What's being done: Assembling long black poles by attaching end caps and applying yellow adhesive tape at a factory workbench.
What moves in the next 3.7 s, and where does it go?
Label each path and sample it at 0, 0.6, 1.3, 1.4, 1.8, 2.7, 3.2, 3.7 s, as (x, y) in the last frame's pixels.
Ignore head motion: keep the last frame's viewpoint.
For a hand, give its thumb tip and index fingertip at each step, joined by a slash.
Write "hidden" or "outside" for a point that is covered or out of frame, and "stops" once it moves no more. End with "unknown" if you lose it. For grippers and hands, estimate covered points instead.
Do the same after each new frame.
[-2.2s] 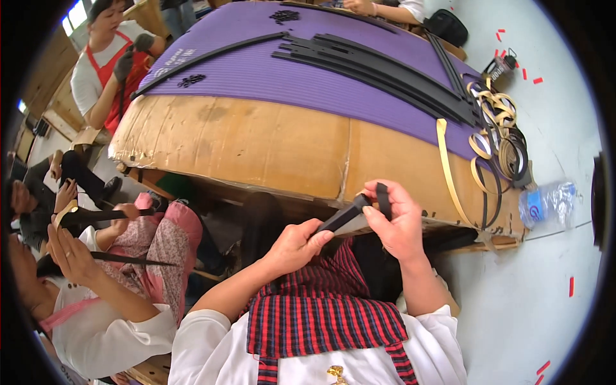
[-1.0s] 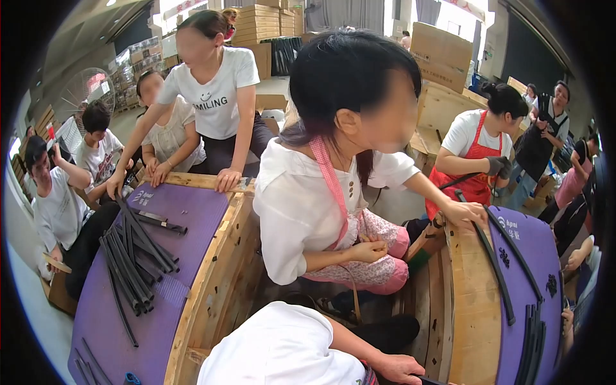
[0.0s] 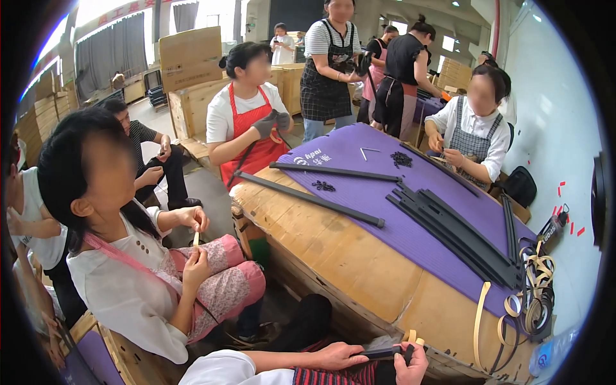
long black pole with end cap: (377, 354) (377, 365) (373, 375) (371, 374) (364, 370) (340, 373) (359, 375) (356, 347)
black tape strip with yellow backing: (411, 345) (411, 350) (411, 357) (419, 357) (472, 364) (447, 361) (413, 358) (546, 315)
left hand: (367, 359)/(361, 356) (364, 369)/(362, 363) (362, 378)/(361, 373) (360, 377)/(359, 372) (355, 375)/(354, 370) (347, 380)/(346, 374) (345, 384)/(350, 370) (346, 353)/(344, 355)
right hand: (399, 355)/(406, 344) (396, 367)/(404, 356) (417, 373)/(421, 368) (441, 369)/(441, 365) (478, 369)/(484, 359) outside outside (541, 333)/(551, 320)

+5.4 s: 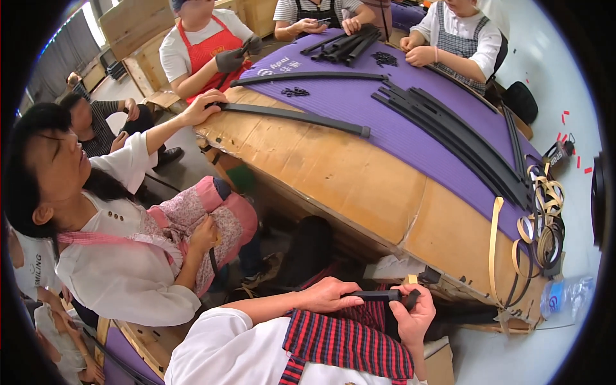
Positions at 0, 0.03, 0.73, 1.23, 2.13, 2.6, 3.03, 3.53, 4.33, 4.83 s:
long black pole with end cap: (371, 295) (372, 296) (373, 297) (373, 305) stops
black tape strip with yellow backing: (412, 289) (412, 289) (409, 287) (486, 322) (431, 310) (420, 304) (409, 302) (405, 302) stops
left hand: (362, 303)/(360, 297) (361, 303)/(360, 297) (363, 306)/(361, 299) (361, 312)/(361, 304) stops
right hand: (392, 304)/(407, 286) (392, 304)/(407, 287) (394, 304)/(406, 294) (484, 325)/(482, 322) (431, 327)/(431, 323) (426, 316)/(427, 310) (408, 311)/(407, 307) (398, 313)/(398, 308) stops

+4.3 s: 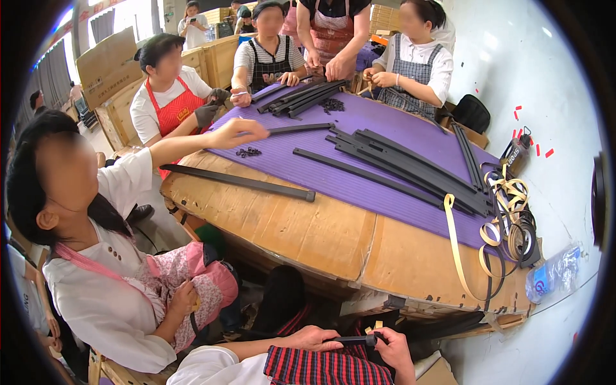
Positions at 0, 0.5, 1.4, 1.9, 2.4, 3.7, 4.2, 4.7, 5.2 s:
right hand: (373, 337)/(371, 334) (373, 340)/(372, 333) (372, 340)/(370, 333) (371, 337)/(369, 332) (369, 339)/(368, 333) (369, 337)/(367, 329) (365, 335)/(367, 329) (375, 327)/(373, 324) (389, 326)/(384, 320)

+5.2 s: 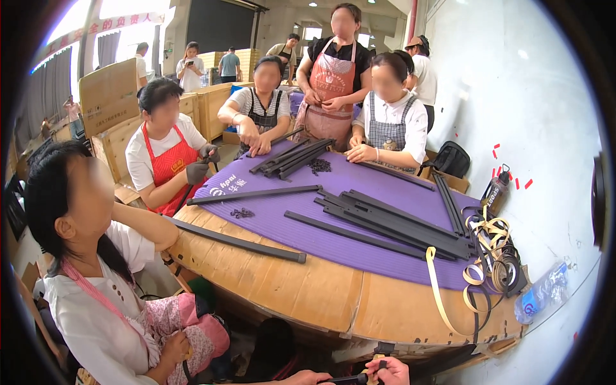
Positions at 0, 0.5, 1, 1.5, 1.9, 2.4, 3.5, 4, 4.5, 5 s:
left hand: outside/(331, 383) (334, 383)/(333, 381) (359, 380)/(356, 379) outside/(361, 384) (358, 384)/outside (350, 380)/(345, 380) stops
right hand: (381, 367)/(375, 362) (364, 380)/(368, 369) (366, 381)/(370, 369) outside/(374, 375) outside/(365, 373) (355, 381)/(358, 366) (369, 369)/(371, 359) (366, 371)/(367, 362) stops

